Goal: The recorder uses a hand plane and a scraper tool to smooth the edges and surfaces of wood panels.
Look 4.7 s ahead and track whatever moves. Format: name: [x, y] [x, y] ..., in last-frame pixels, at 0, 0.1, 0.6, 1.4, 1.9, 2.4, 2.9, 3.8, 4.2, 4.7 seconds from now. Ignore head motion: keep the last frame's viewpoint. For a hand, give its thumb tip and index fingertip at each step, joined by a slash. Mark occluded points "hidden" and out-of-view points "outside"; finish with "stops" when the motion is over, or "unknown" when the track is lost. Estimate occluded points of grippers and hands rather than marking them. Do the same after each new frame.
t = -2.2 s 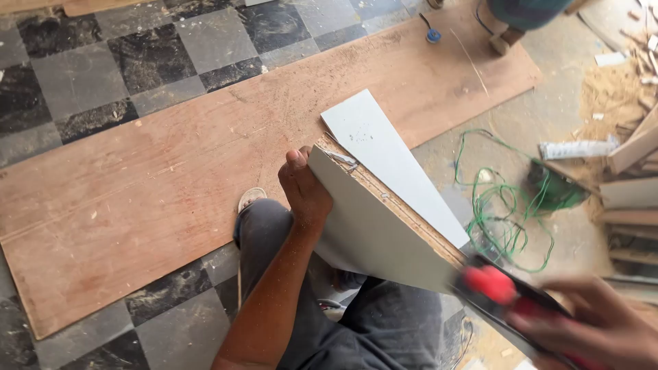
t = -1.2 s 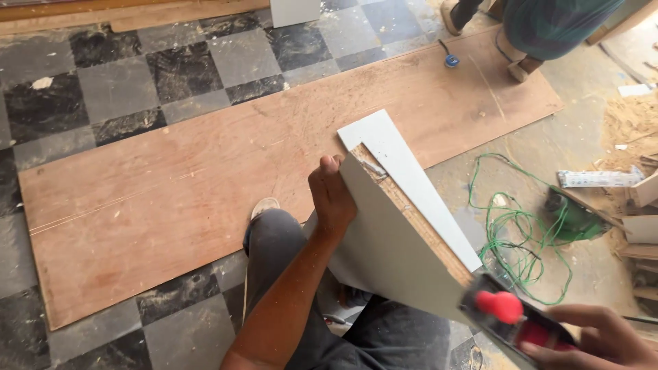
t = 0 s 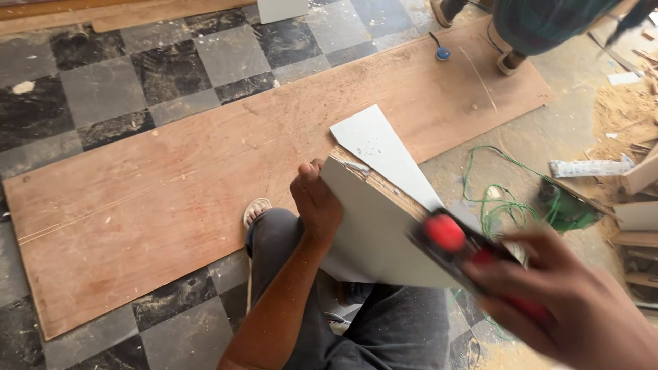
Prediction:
thick white laminated wood panel: [374, 231] [372, 233] [390, 243] [380, 247] [378, 260] [367, 256] [356, 250] [366, 238] [377, 227] [351, 232]
hand plane with red knob and handle: [475, 262] [434, 216] [416, 193] [487, 248] [488, 262] [471, 275] [479, 282] [432, 206] [424, 196] [438, 210]
left hand: [306, 167]/[332, 186] [312, 162]/[324, 182] [317, 164]/[335, 184] [288, 218]/[315, 216] [289, 216]/[313, 220] [305, 220]/[316, 214] [301, 230]/[317, 217] [304, 217]/[315, 214] [309, 208]/[322, 207] [299, 217]/[312, 215]
right hand: [484, 307]/[471, 276] [445, 257]/[430, 232] [427, 235]/[412, 207] [499, 305]/[481, 256] [498, 315]/[481, 275] [483, 329]/[463, 281] [500, 343]/[483, 295] [449, 205]/[422, 203] [437, 213]/[408, 214] [474, 214]/[431, 208]

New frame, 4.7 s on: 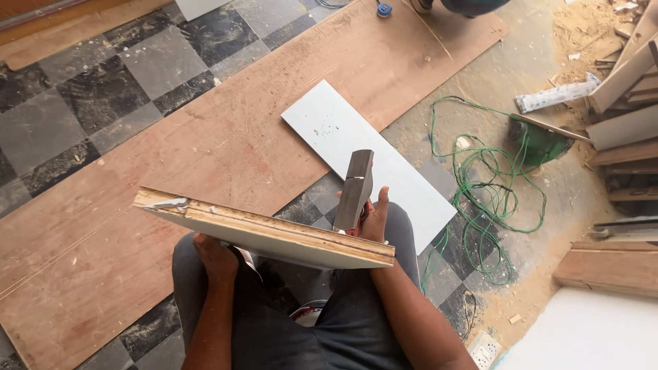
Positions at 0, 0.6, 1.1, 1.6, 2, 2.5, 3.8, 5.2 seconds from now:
right hand: [389, 189]/[348, 192] [384, 192]/[344, 199] [374, 193]/[347, 192] [372, 195]/[346, 191] stops

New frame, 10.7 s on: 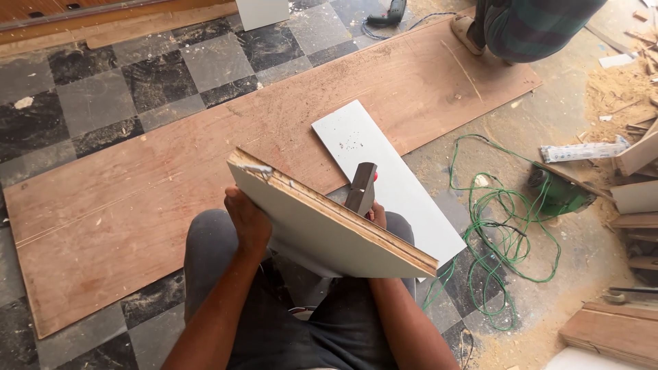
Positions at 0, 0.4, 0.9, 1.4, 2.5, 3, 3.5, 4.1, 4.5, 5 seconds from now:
thick white laminated wood panel: [324, 228] [298, 233] [315, 245] [309, 219] [306, 206] [293, 197] [287, 205] [296, 205] [273, 222] [304, 206]
hand plane with red knob and handle: [361, 191] [353, 201] [347, 201] [358, 198] [359, 193] [362, 199] [344, 199] [347, 200] [335, 207] [407, 233]
left hand: [230, 193]/[262, 198] [217, 186]/[253, 188] [235, 184]/[267, 181] [235, 128]/[265, 135] [230, 98]/[261, 126] [218, 95]/[259, 118] [200, 107]/[248, 116] [208, 114]/[254, 124] [176, 138]/[237, 136] [213, 111]/[266, 119]
right hand: [372, 200]/[354, 202] [370, 198]/[349, 198] [363, 197]/[344, 195] [374, 195]/[355, 192] [374, 196]/[354, 195] [378, 198]/[357, 194] [360, 196]/[338, 196] [363, 204]/[341, 203] [353, 200]/[330, 200] [434, 233]/[404, 223]

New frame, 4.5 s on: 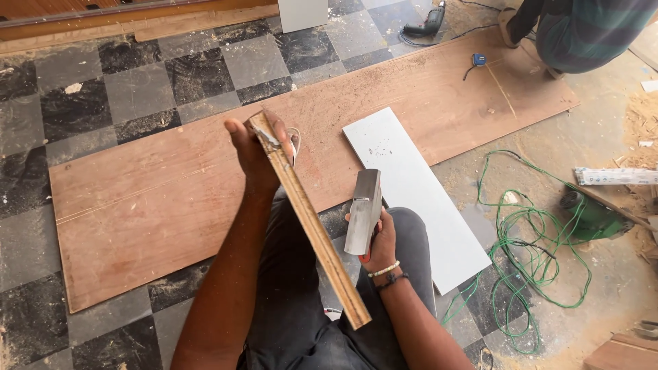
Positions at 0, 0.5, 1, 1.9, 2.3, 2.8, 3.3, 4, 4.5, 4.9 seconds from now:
thick white laminated wood panel: [306, 220] [340, 206] [347, 213] [358, 211] [374, 207] [350, 186] [362, 204] [356, 202] [346, 200] [345, 209]
hand plane with red knob and handle: [363, 212] [433, 245] [439, 268] [438, 265] [437, 252] [435, 271] [438, 261] [466, 278] [452, 279] [351, 140]
left hand: [226, 130]/[280, 134] [266, 107]/[310, 119] [277, 102]/[311, 125] [305, 100]/[318, 109] [315, 99]/[336, 109] [273, 85]/[301, 114] [287, 105]/[316, 131] [286, 99]/[315, 126] [282, 98]/[311, 125] [282, 96]/[309, 123]
right hand: [382, 207]/[359, 204] [462, 248]/[431, 236] [454, 277]/[434, 271] [454, 275]/[434, 268] [450, 272]/[428, 270] [452, 272]/[433, 272] [453, 267]/[430, 266] [472, 320]/[473, 268] [451, 322]/[446, 289] [347, 172]/[356, 167]

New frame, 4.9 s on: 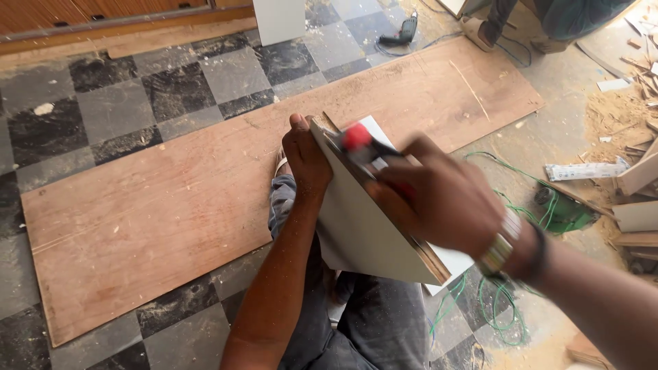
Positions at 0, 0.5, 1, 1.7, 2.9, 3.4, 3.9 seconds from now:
thick white laminated wood panel: [362, 226] [356, 231] [356, 221] [335, 206] [337, 211] [337, 216] [348, 221]
hand plane with red knob and handle: [375, 162] [360, 163] [423, 231] [396, 231] [389, 212] [361, 177] [338, 151]
left hand: [293, 118]/[320, 142] [291, 124]/[303, 146] [295, 119]/[318, 149] [285, 120]/[314, 142] [278, 119]/[303, 144] [276, 117]/[301, 144] [285, 128]/[295, 131]
right hand: [375, 195]/[380, 188] [362, 198]/[366, 193] [422, 264]/[419, 252] [406, 273]/[393, 246] [393, 251]/[382, 227] [361, 213]/[359, 196] [343, 183]/[344, 171]

